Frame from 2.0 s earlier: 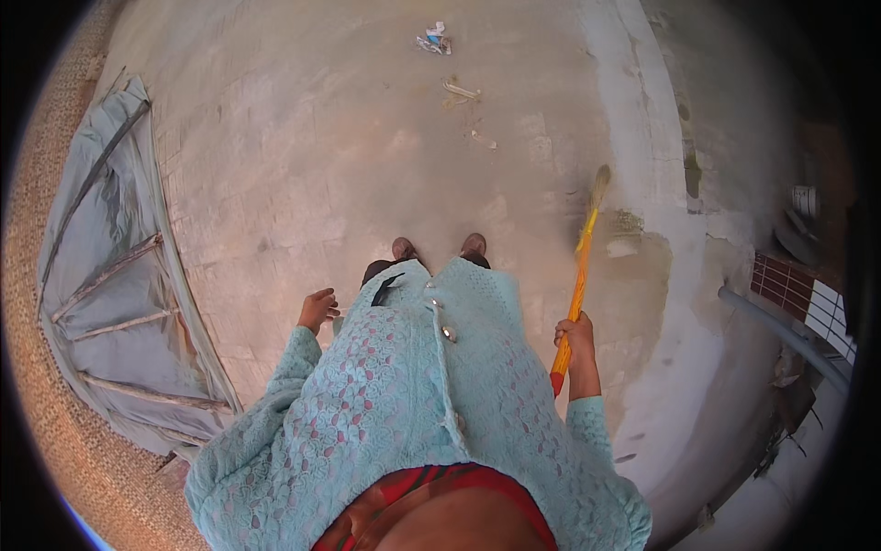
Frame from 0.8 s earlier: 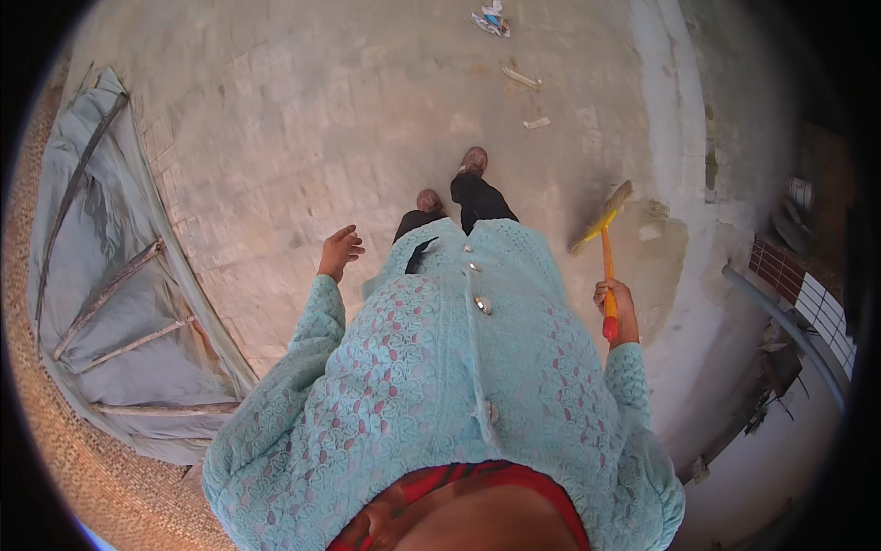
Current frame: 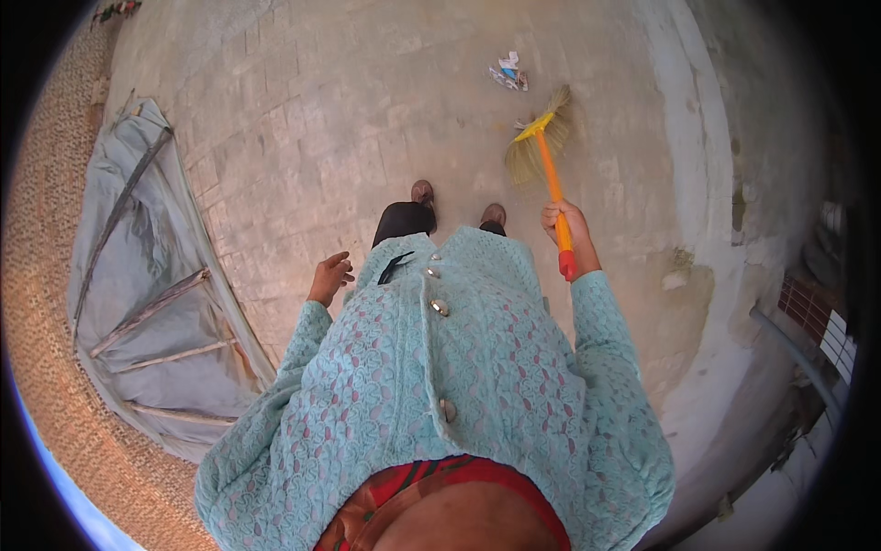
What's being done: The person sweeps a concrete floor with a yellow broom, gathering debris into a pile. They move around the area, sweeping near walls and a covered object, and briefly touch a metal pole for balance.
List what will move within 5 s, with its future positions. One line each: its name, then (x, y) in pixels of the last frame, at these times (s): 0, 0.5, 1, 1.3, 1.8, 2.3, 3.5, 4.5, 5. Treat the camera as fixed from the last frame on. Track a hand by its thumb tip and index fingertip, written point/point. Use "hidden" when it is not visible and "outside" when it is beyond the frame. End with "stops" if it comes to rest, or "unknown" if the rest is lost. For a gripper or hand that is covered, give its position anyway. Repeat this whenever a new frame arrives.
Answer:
yellow broom with orange handle: (549, 168) (566, 211) (550, 291) (510, 215) (548, 253) (516, 193) (513, 140) (532, 142) (568, 180)
left hand: (347, 262)/(348, 254) (333, 243)/(337, 240) (319, 208)/(324, 207) (309, 197)/(315, 196) (337, 182)/(342, 181) (315, 197)/(320, 196) (308, 218)/(313, 218) (306, 244)/(310, 244) (328, 214)/(333, 215)
right hand: (553, 201)/(557, 201) (565, 297)/(574, 269) (528, 315)/(535, 314) (481, 245)/(492, 239) (512, 333)/(534, 307) (498, 224)/(507, 221) (505, 185)/(512, 174) (523, 185)/(531, 172) (543, 269)/(569, 243)

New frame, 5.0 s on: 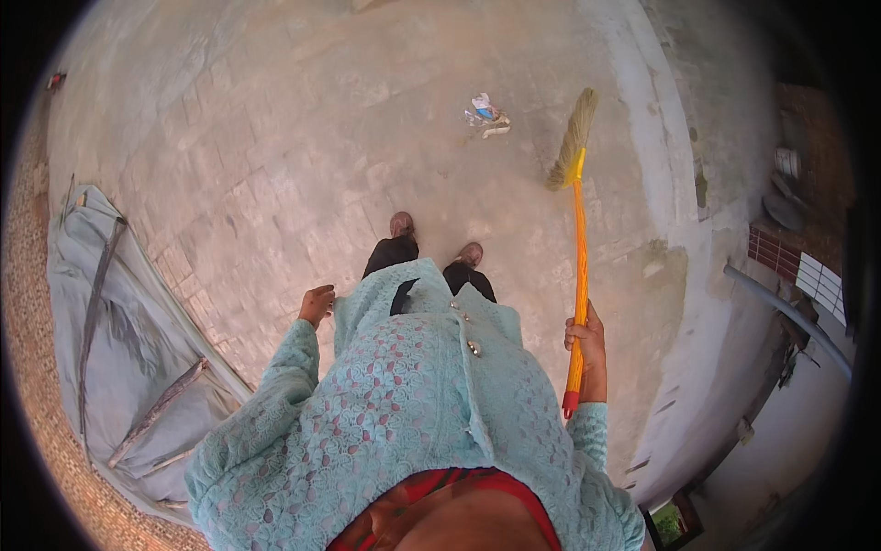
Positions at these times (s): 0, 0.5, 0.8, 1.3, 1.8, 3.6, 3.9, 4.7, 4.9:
yellow broom with orange handle: (581, 234) (549, 220) (538, 238) (506, 220) (543, 208) (539, 220) (543, 172) (472, 137) (548, 166)
left hand: (330, 292)/(333, 287) (331, 306)/(332, 299) (351, 303)/(352, 296) (340, 320)/(340, 313) (344, 312)/(346, 305) (353, 320)/(355, 313) (369, 316)/(371, 309) (381, 352)/(383, 348) (370, 317)/(371, 311)
right hand: (571, 329)/(585, 293) (558, 283)/(555, 256) (573, 359)/(571, 309) (559, 282)/(552, 249) (589, 297)/(587, 252) (568, 285)/(566, 263) (583, 312)/(586, 254) (514, 178)/(508, 171) (585, 227)/(576, 208)

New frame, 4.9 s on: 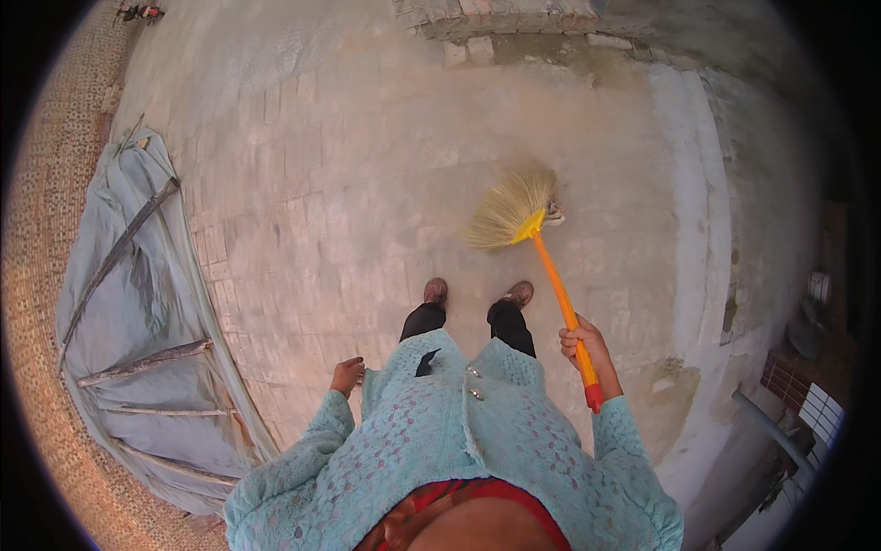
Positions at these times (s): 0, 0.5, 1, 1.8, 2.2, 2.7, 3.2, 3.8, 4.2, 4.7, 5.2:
yellow broom with orange handle: (549, 271) (563, 178) (567, 245) (531, 224) (557, 294) (679, 285) (622, 239) (580, 289) (455, 267) (522, 296) (535, 305)
left hand: (360, 365)/(363, 360) (359, 356)/(361, 351) (368, 352)/(370, 346) (346, 345)/(348, 338) (360, 334)/(363, 328) (362, 341)/(364, 335) (361, 369)/(361, 363) (350, 316)/(354, 308) (341, 379)/(343, 374) (346, 358)/(348, 351) (343, 351)/(346, 344)
right hand: (570, 334)/(567, 315) (584, 242)/(577, 232) (576, 294)/(570, 292) (536, 271)/(535, 268) (565, 361)/(563, 345) (653, 364)/(668, 335) (619, 295)/(626, 272) (590, 404)/(608, 355) (493, 354)/(490, 316) (541, 362)/(548, 332) (556, 417)/(566, 369)

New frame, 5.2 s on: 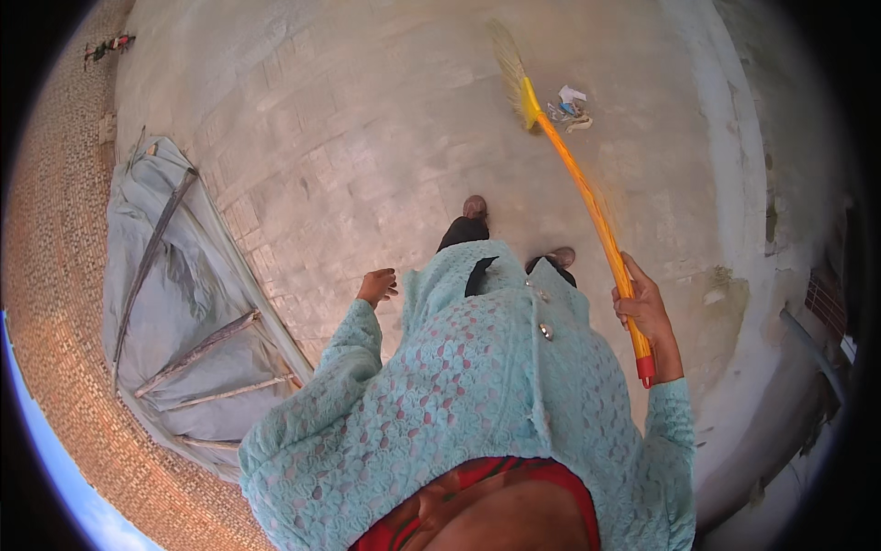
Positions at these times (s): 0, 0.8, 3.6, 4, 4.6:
yellow broom with orange handle: (580, 186) (638, 255) (636, 446) (685, 471) (720, 476)
left hand: (390, 275)/(393, 269) (398, 251)/(406, 247) unknown
right hand: (620, 307)/(623, 254) (634, 359)/(640, 318) (636, 447)/(637, 448) (683, 474)/(684, 474) (715, 485)/(715, 484)

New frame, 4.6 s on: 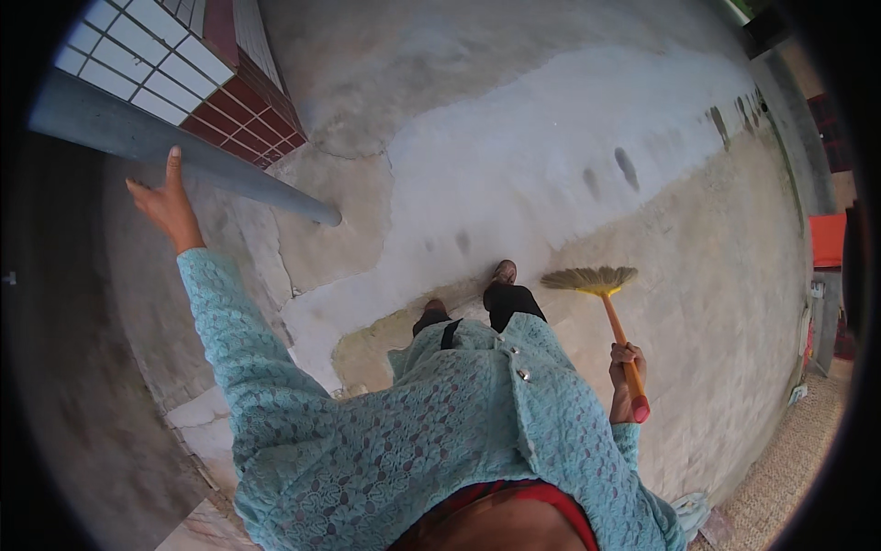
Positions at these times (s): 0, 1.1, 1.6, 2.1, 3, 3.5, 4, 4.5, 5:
yellow broom with orange handle: (614, 324) (505, 15) (374, 19) (398, 14) outside outside outside outside outside
left hand: (179, 151)/(132, 178) (162, 142)/(139, 163) (166, 146)/(148, 173) (186, 172)/(183, 218) outside outside outside outside outside
right hand: (631, 344)/(627, 345) (530, 22)/(523, 23) (427, 7)/(418, 13) (431, 8)/(431, 11) outside outside outside outside outside

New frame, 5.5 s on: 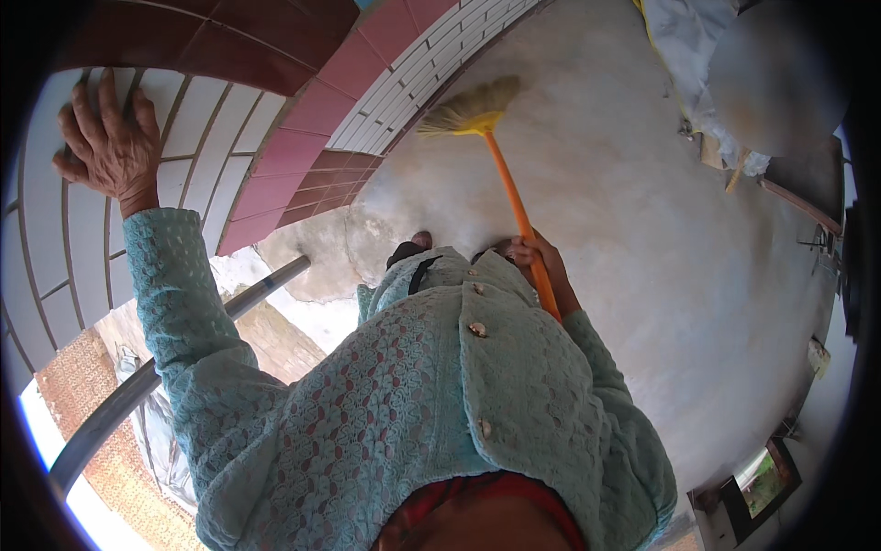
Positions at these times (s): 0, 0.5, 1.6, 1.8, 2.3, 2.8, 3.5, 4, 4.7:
yellow broom with orange handle: (507, 182) (547, 198) (515, 140) (557, 123) (504, 164) (619, 226) (542, 115) (645, 138) (595, 55)
left hand: (143, 85)/(117, 68) (142, 86)/(105, 64) (147, 83)/(106, 66) (157, 85)/(121, 68) (153, 73)/(111, 62) (155, 74)/(110, 64) (151, 75)/(103, 66) outside unknown
right hand: (529, 238)/(524, 233) (559, 244)/(559, 240) (548, 167)/(541, 163) (576, 160)/(572, 154) (537, 209)/(531, 195) (621, 262)/(623, 261) (569, 153)/(565, 145) (650, 174)/(651, 170) (624, 84)/(617, 81)

